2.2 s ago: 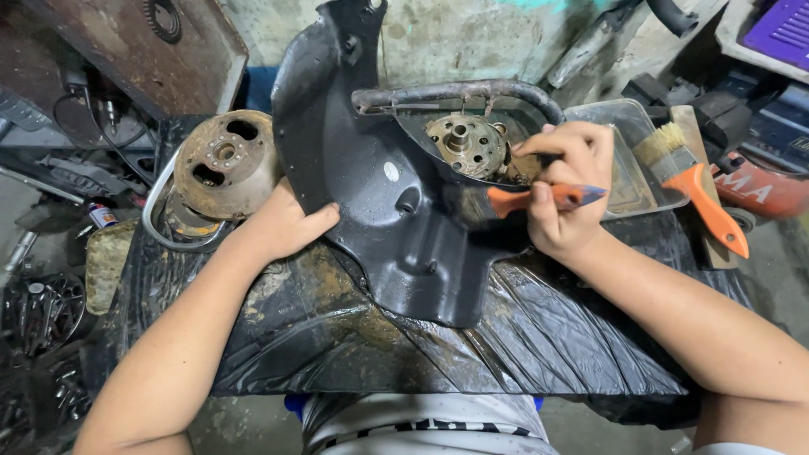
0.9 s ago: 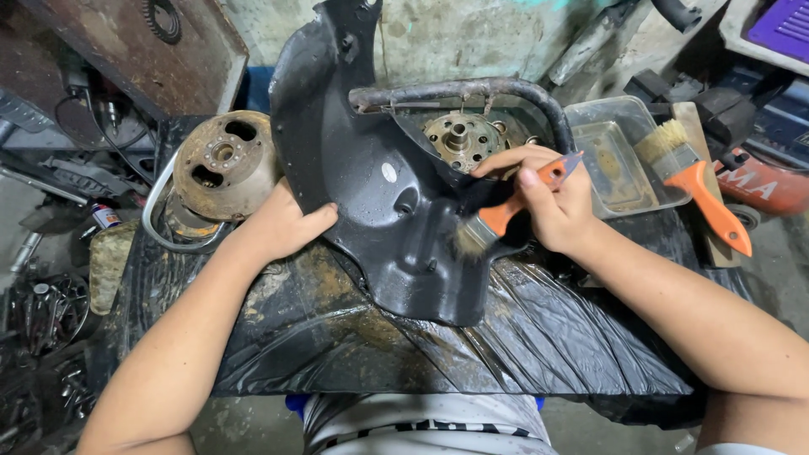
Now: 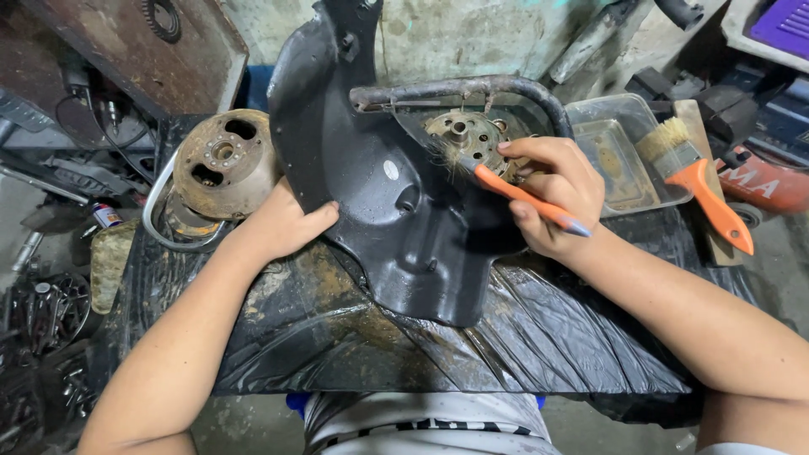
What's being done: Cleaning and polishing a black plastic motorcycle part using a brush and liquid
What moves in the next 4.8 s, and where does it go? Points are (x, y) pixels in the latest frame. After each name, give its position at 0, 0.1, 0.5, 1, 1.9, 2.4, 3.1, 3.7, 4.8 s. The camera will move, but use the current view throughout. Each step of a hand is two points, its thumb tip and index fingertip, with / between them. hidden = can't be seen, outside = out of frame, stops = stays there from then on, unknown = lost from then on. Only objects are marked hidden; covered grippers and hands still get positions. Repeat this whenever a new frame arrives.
orange paintbrush with blue-tipped handle: (503, 188) (509, 192) (514, 223) (478, 211) (473, 234) (454, 266) (440, 261) (453, 260) (441, 236)
right hand: (515, 206)/(521, 192) (526, 209)/(528, 200) (522, 212)/(533, 226) (470, 220)/(497, 212) (483, 231)/(484, 242) (453, 259)/(463, 267) (445, 269)/(448, 263) (449, 278)/(438, 255) (450, 250)/(430, 238)

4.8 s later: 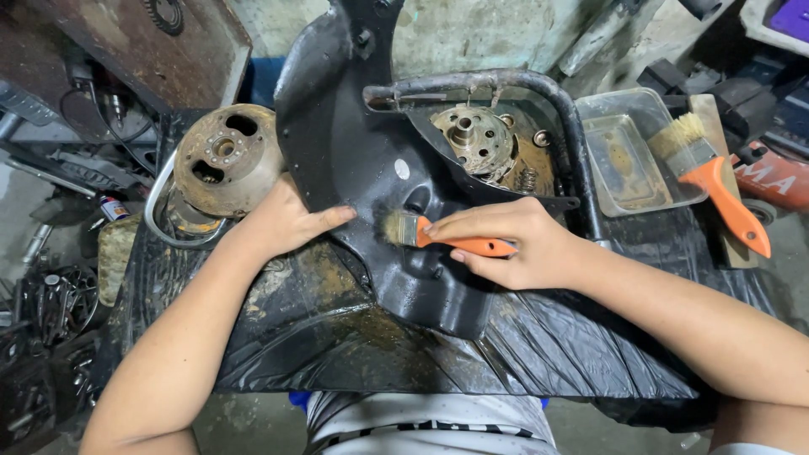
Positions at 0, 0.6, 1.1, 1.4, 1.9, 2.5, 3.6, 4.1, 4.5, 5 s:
orange paintbrush with blue-tipped handle: (442, 236) (437, 216) (424, 235) (413, 243) (426, 254) (445, 206) (436, 229) (432, 245) (429, 235) (430, 236)
left hand: (346, 196)/(349, 168) (348, 194)/(350, 171) (348, 192)/(350, 171) (345, 195)/(348, 170) (341, 214)/(348, 182) (339, 213)/(349, 191) (341, 217)/(346, 200) (343, 227)/(347, 208) (330, 191)/(344, 179) (337, 240)/(341, 215)
right hand: (451, 251)/(431, 239) (450, 233)/(432, 217) (450, 248)/(427, 229) (437, 263)/(414, 244) (450, 267)/(428, 251) (452, 227)/(442, 208) (452, 251)/(439, 237) (453, 266)/(435, 252) (445, 256)/(433, 241) (447, 257)/(434, 245)

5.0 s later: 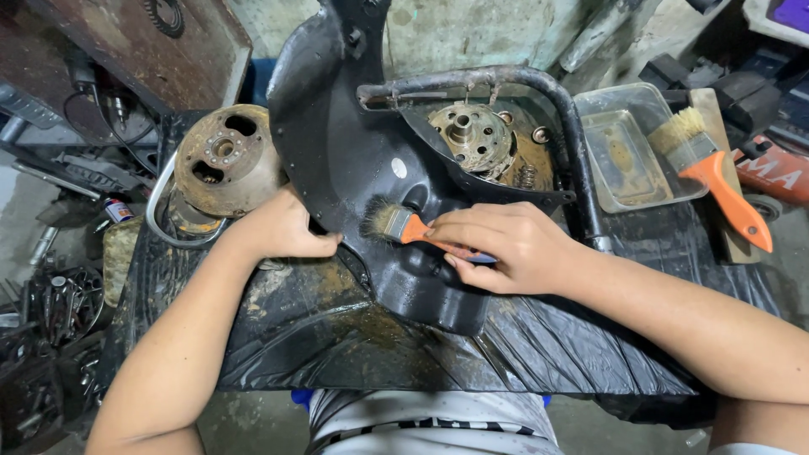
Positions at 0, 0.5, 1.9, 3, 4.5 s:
black plastic motorcycle cover: (391, 187) (392, 185) (391, 187) (367, 172) (438, 233)
orange paintbrush with blue-tipped handle: (427, 234) (418, 231) (408, 239) (446, 249) (658, 66)
left hand: (337, 239)/(340, 215) (331, 179)/(348, 170) (329, 184)/(341, 166) (304, 174)/(306, 164) (411, 410)/(478, 362)
right hand: (444, 255)/(431, 242) (438, 252)/(421, 237) (435, 260)/(413, 241) (486, 281)/(463, 260) (634, 69)/(651, 91)

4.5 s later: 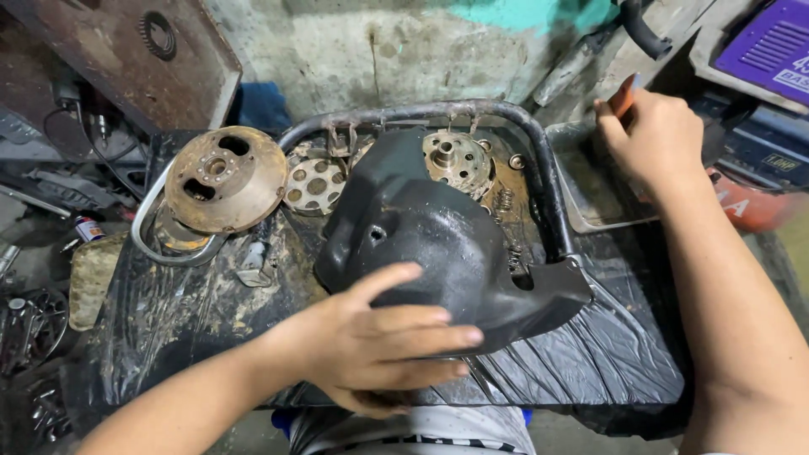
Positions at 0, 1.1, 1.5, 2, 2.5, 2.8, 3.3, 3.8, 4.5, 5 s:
black plastic motorcycle cover: (430, 246) (426, 288) (416, 255) (414, 221) (415, 241) (417, 230) (420, 227) (421, 228) (374, 218) (418, 227)
orange paintbrush with blue-tipped handle: (619, 104) (638, 99) (636, 97) (550, 102) (427, 174) (485, 136) (562, 105) (497, 145) (410, 245) (475, 138)
left hand: (404, 415)/(467, 367) (338, 301)/(353, 165) (333, 263)/(318, 172) (347, 211)/(316, 157) (360, 222)/(327, 164) (358, 223)/(327, 164) (358, 226)/(327, 165) (358, 226)/(327, 165) (358, 226)/(328, 164) (330, 212)/(328, 155)
right hand: (599, 106)/(614, 125) (628, 84)/(630, 105) (610, 70)/(581, 95) (516, 48)/(530, 98) (391, 200)/(409, 191) (447, 141)/(458, 154) (546, 95)/(540, 128) (463, 150)/(494, 176) (385, 267)/(384, 270) (430, 131)/(448, 151)

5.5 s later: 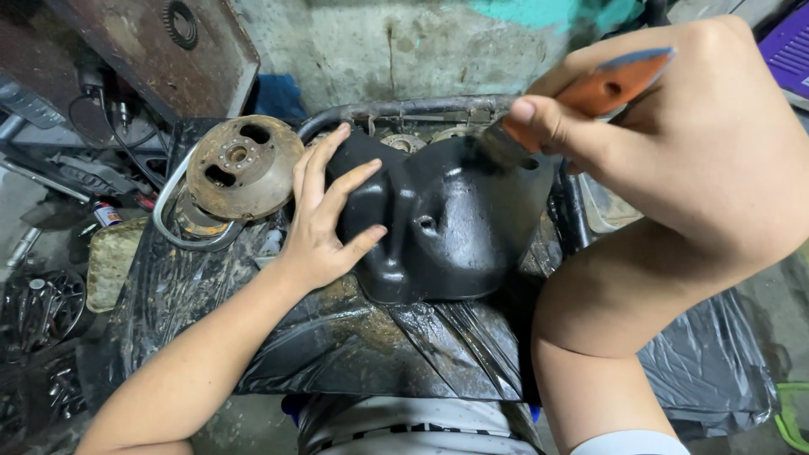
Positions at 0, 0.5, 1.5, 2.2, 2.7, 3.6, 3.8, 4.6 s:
black plastic motorcycle cover: (439, 212) (433, 234) (417, 271) (380, 195) (436, 198) (436, 224) stops
orange paintbrush with blue-tipped handle: (556, 111) (424, 167) (358, 206) (401, 225) (339, 300) (477, 128) (530, 113) (591, 100)
left hand: (383, 227)/(377, 165) (365, 221)/(357, 165) (379, 246)/(361, 187) (335, 208)/(350, 169) (332, 224)/(345, 171) (385, 232)/(386, 186) (382, 231)/(389, 190) (381, 228)/(380, 192)
right hand: (515, 102)/(534, 127) (370, 187)/(414, 187) (355, 230)/(391, 223) (366, 244)/(387, 233) (337, 317)/(399, 308) (444, 112)/(461, 145) (495, 84)/(513, 125) (592, 87)/(594, 103)

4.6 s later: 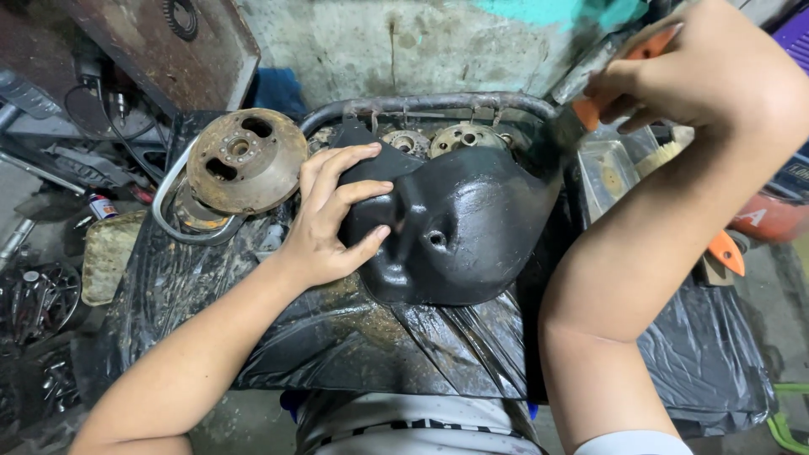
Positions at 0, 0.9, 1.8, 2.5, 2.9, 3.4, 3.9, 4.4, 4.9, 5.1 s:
black plastic motorcycle cover: (445, 219) (446, 218) (449, 218) (446, 223) (443, 224) (443, 218) (446, 218) (442, 220) (407, 213) (435, 234)
orange paintbrush with blue-tipped handle: (600, 99) (567, 152) (567, 103) (484, 159) (449, 142) (501, 101) (561, 70) (524, 142) (455, 218) (476, 169)
left hand: (387, 223)/(387, 188) (389, 222)/(386, 187) (389, 222)/(388, 186) (395, 246)/(393, 197) (394, 240)/(388, 199) (388, 225)/(390, 194) (388, 224)/(390, 194) (384, 224)/(369, 180) (385, 224)/(370, 180) (383, 216)/(365, 170)
right hand: (602, 85)/(603, 101) (540, 116)/(533, 177) (554, 58)/(575, 107) (436, 183)/(471, 165) (418, 168)/(426, 172) (469, 99)/(502, 154) (548, 91)/(614, 107) (507, 151)/(564, 169) (422, 259)/(432, 259) (437, 198)/(442, 201)

